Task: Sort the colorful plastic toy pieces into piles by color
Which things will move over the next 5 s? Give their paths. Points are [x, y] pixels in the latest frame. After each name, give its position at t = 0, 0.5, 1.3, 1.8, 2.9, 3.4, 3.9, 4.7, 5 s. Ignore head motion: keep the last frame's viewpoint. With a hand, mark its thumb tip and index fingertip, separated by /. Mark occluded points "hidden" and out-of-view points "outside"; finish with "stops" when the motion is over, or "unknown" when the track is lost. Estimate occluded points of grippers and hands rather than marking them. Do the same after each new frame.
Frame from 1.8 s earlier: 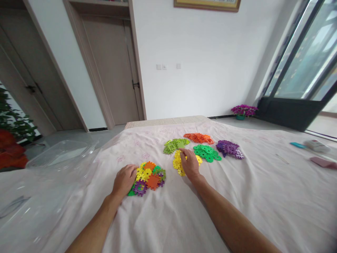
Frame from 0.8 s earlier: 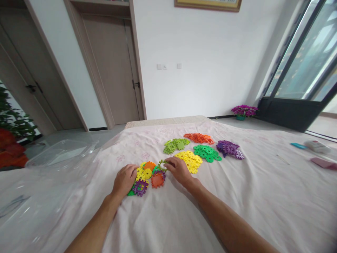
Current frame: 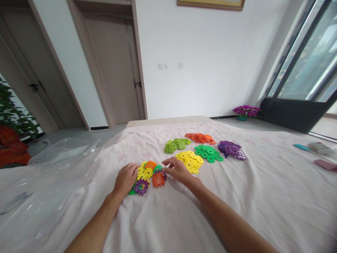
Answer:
red-orange square piece: [158, 180] [159, 178] [193, 144] hidden hidden hidden hidden hidden hidden
purple square frame piece: [162, 175] [162, 175] [162, 175] [162, 175] [169, 173] [215, 148] hidden hidden hidden
right hand: [164, 170]/[163, 164] [159, 186]/[158, 175] [191, 144]/[194, 145] [192, 145]/[190, 142] [168, 172]/[166, 167] [217, 148]/[217, 148] unknown

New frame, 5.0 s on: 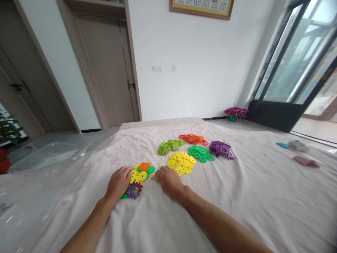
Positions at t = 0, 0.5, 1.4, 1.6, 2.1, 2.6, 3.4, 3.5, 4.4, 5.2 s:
yellow snowflake disc: [142, 175] [142, 175] [142, 175] [142, 175] [154, 179] [166, 165] hidden hidden hidden hidden
orange toothed piece: [144, 167] [144, 167] [144, 167] [144, 167] [144, 167] [144, 167] [144, 167] [152, 164] [154, 167] [158, 172]
purple square window piece: [134, 190] [134, 190] [140, 193] [140, 196] stops
left hand: [130, 172]/[134, 170] [130, 172]/[134, 170] [144, 176]/[147, 166] [141, 173]/[145, 163] [138, 170]/[139, 165] [140, 175]/[144, 173] stops
right hand: [156, 176]/[157, 180] [178, 158]/[176, 158] [156, 182]/[153, 177] [153, 184]/[153, 177] [154, 185]/[156, 177] [168, 165]/[167, 165] [158, 180]/[153, 171] [158, 180]/[152, 171] [157, 180]/[153, 171] [161, 170]/[159, 172]

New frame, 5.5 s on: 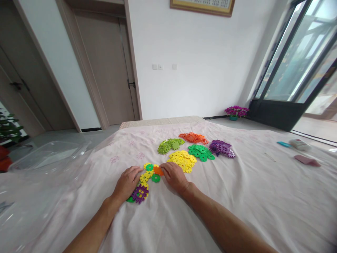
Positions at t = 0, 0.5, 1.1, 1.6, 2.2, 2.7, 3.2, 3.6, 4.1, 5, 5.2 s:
orange toothed piece: [158, 171] [159, 170] [163, 165] [178, 151] hidden hidden hidden hidden hidden hidden hidden
yellow snowflake disc: hidden hidden [155, 168] [155, 168] [155, 168] [155, 168] [154, 171] [155, 169] [152, 172] [175, 156] hidden
left hand: [140, 174]/[144, 170] [139, 174]/[144, 170] [140, 174]/[144, 171] [139, 174]/[144, 170] [139, 174]/[144, 170] [140, 174]/[144, 170] [141, 174]/[146, 167] [146, 176]/[149, 171] [147, 178]/[151, 169] [146, 177]/[150, 169] [147, 179]/[152, 171]
right hand: [161, 169]/[159, 170] [162, 169]/[160, 168] [169, 164]/[166, 163] [183, 150]/[182, 151] [192, 141]/[193, 140] [161, 170]/[156, 168] [156, 172]/[156, 172] [155, 172]/[156, 170] [154, 172]/[156, 175] [179, 154]/[176, 154] [164, 165]/[160, 163]

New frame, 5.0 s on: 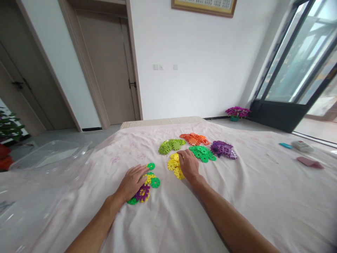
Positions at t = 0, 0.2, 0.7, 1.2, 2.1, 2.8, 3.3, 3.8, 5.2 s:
green snowflake disc: [151, 167] [155, 168] [156, 172] [167, 162] hidden hidden hidden hidden hidden
green snowflake disc: [155, 183] [155, 183] [155, 183] [155, 183] [155, 183] [155, 179] [182, 151] [193, 150] hidden
right hand: [180, 155]/[177, 154] [165, 166]/[161, 163] [156, 176]/[157, 175] [170, 160]/[166, 158] [171, 164]/[165, 163] [156, 181]/[159, 183] [186, 151]/[184, 157] [195, 150]/[193, 147] [153, 181]/[151, 179]

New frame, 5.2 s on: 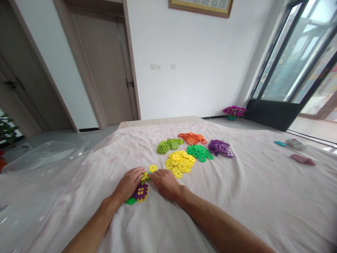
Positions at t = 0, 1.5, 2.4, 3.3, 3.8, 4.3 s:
yellow snowflake disc: [153, 168] [151, 169] [154, 174] [168, 165] hidden hidden
purple square window piece: [141, 192] [141, 192] [141, 192] [142, 187] [144, 177] [149, 175]
yellow toothed piece: hidden hidden [143, 198] [144, 194] [150, 184] [150, 181]
right hand: [152, 180]/[149, 179] [155, 178]/[151, 168] [152, 178]/[155, 176] [168, 163]/[163, 160] [153, 181]/[146, 174] [152, 179]/[151, 176]

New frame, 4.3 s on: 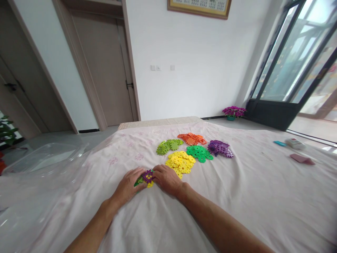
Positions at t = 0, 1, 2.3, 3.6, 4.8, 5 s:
purple square window piece: [148, 176] [205, 144] hidden hidden hidden hidden
yellow toothed piece: [150, 184] [150, 184] [148, 182] [149, 183] [163, 165] [164, 167]
left hand: [147, 185]/[147, 171] [144, 182]/[146, 171] [136, 173]/[138, 169] stops
right hand: [152, 180]/[151, 178] [206, 147]/[206, 147] [150, 186]/[148, 181] [150, 187]/[146, 181] [165, 165]/[162, 161] [166, 166]/[160, 162]

